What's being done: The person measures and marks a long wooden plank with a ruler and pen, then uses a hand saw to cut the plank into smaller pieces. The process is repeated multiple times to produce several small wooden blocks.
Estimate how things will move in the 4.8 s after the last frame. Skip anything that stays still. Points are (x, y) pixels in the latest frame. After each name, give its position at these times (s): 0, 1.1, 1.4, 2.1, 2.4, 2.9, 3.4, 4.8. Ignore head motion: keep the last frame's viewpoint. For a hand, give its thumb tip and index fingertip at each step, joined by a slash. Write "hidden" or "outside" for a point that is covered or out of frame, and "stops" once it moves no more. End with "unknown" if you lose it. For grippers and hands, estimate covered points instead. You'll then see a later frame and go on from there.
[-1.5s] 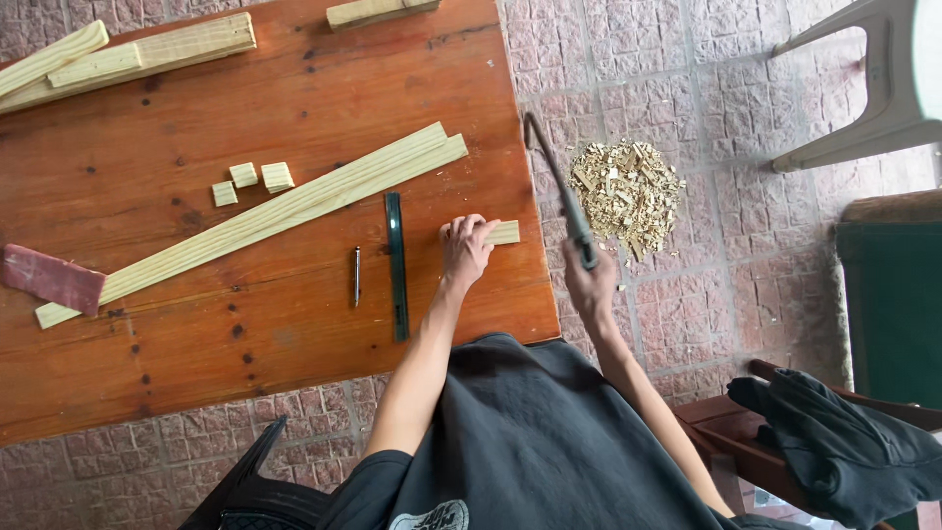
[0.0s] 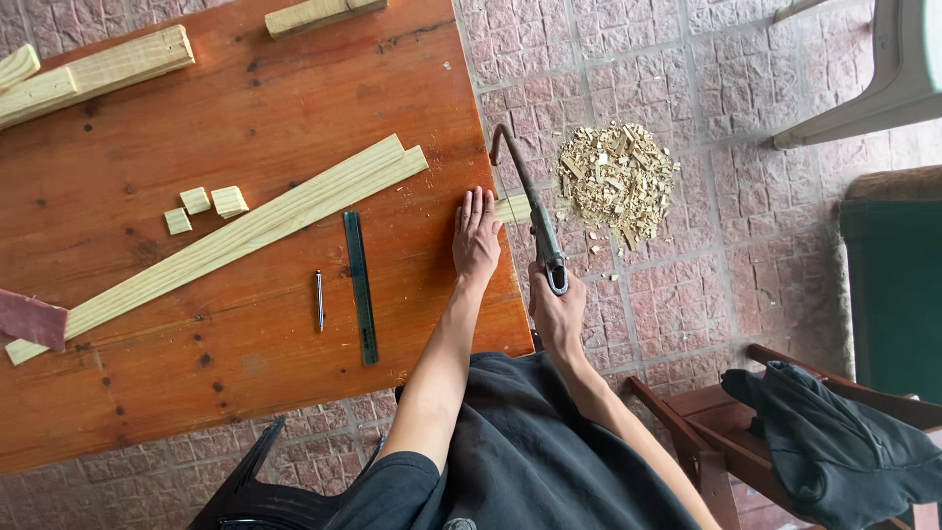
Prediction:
metal hacksaw: (530, 206) (516, 163) (524, 195) (513, 163) (514, 165) (512, 161) (523, 166) (514, 165)
right hand: (531, 272)/(532, 294) (517, 213)/(518, 228) (527, 262)/(527, 283) (510, 212)/(514, 226) (517, 206)/(519, 222) (514, 203)/(516, 219) (522, 194)/(523, 215) (504, 176)/(506, 193)

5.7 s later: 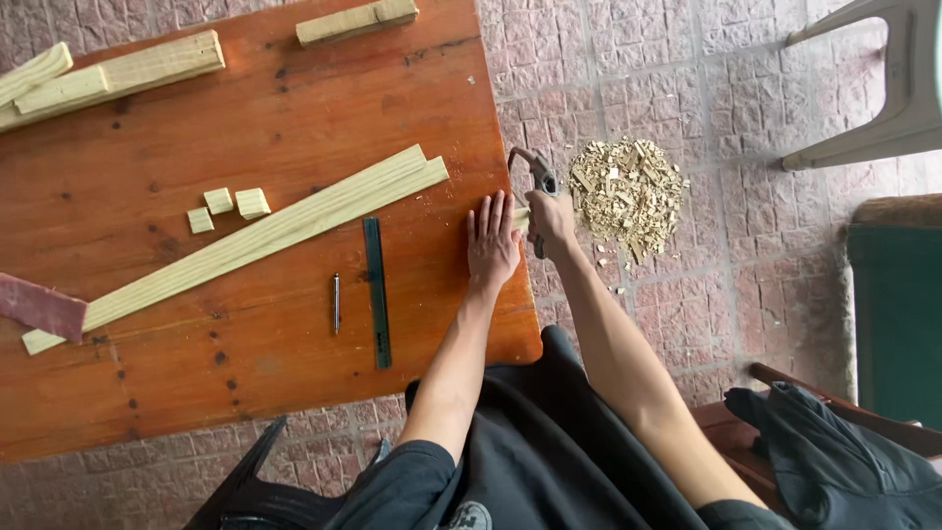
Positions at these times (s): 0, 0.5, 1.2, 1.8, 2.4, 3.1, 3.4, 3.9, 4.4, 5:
metal hacksaw: (539, 180) (534, 168) (533, 168) (533, 166) (540, 185) (550, 186) (546, 186) stops
right hand: (532, 191)/(533, 206) (528, 194)/(529, 210) (525, 192)/(528, 206) (527, 175)/(534, 186) (532, 214)/(539, 235) (544, 208)/(552, 233) (539, 206)/(545, 228) (539, 226)/(545, 247) (533, 204)/(536, 228) (535, 213)/(540, 232)

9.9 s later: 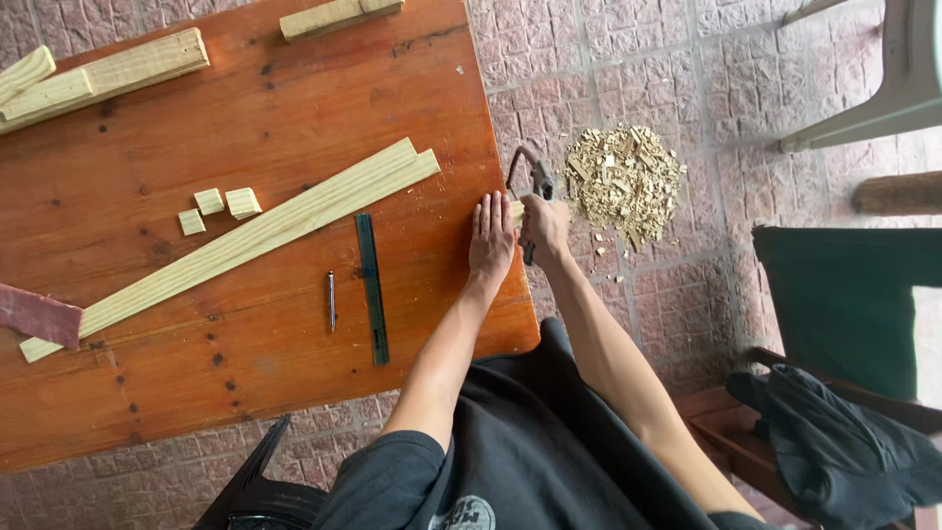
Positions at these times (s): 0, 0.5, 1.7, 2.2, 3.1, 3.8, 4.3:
metal hacksaw: (534, 181) (539, 189) (542, 184) (551, 191) (557, 211) (537, 193) (544, 214)
right hand: (524, 193)/(532, 212) (529, 213)/(535, 235) (539, 207)/(547, 229) (562, 202)/(568, 225) (560, 245)/(572, 275) (534, 226)/(541, 250) (541, 251)/(545, 274)

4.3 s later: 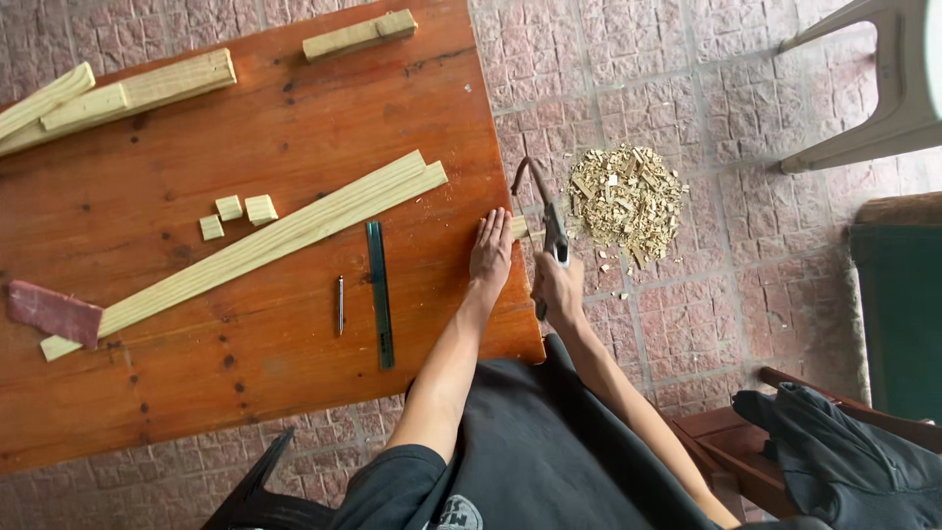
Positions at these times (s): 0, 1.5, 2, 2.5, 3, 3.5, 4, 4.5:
metal hacksaw: (543, 218) (553, 220) (544, 221) (486, 233) (422, 222) (404, 213) stops
short wooden plank piece: (515, 228) (517, 226) (489, 240) (445, 276) (417, 306) (403, 316) stops
left hand: (510, 238)/(510, 211) (515, 235)/(512, 210) (491, 249)/(486, 226) (445, 287)/(442, 264) (419, 317)/(410, 294) (403, 327)/(398, 304) (403, 325)/(397, 302) (415, 333)/(408, 309)
right hand: (540, 253)/(544, 275) (551, 253)/(555, 277) (547, 289)/(562, 306) (508, 325)/(518, 324) (454, 310)/(454, 301) (437, 314)/(430, 294) (431, 336)/(421, 309) (443, 362)/(436, 335)

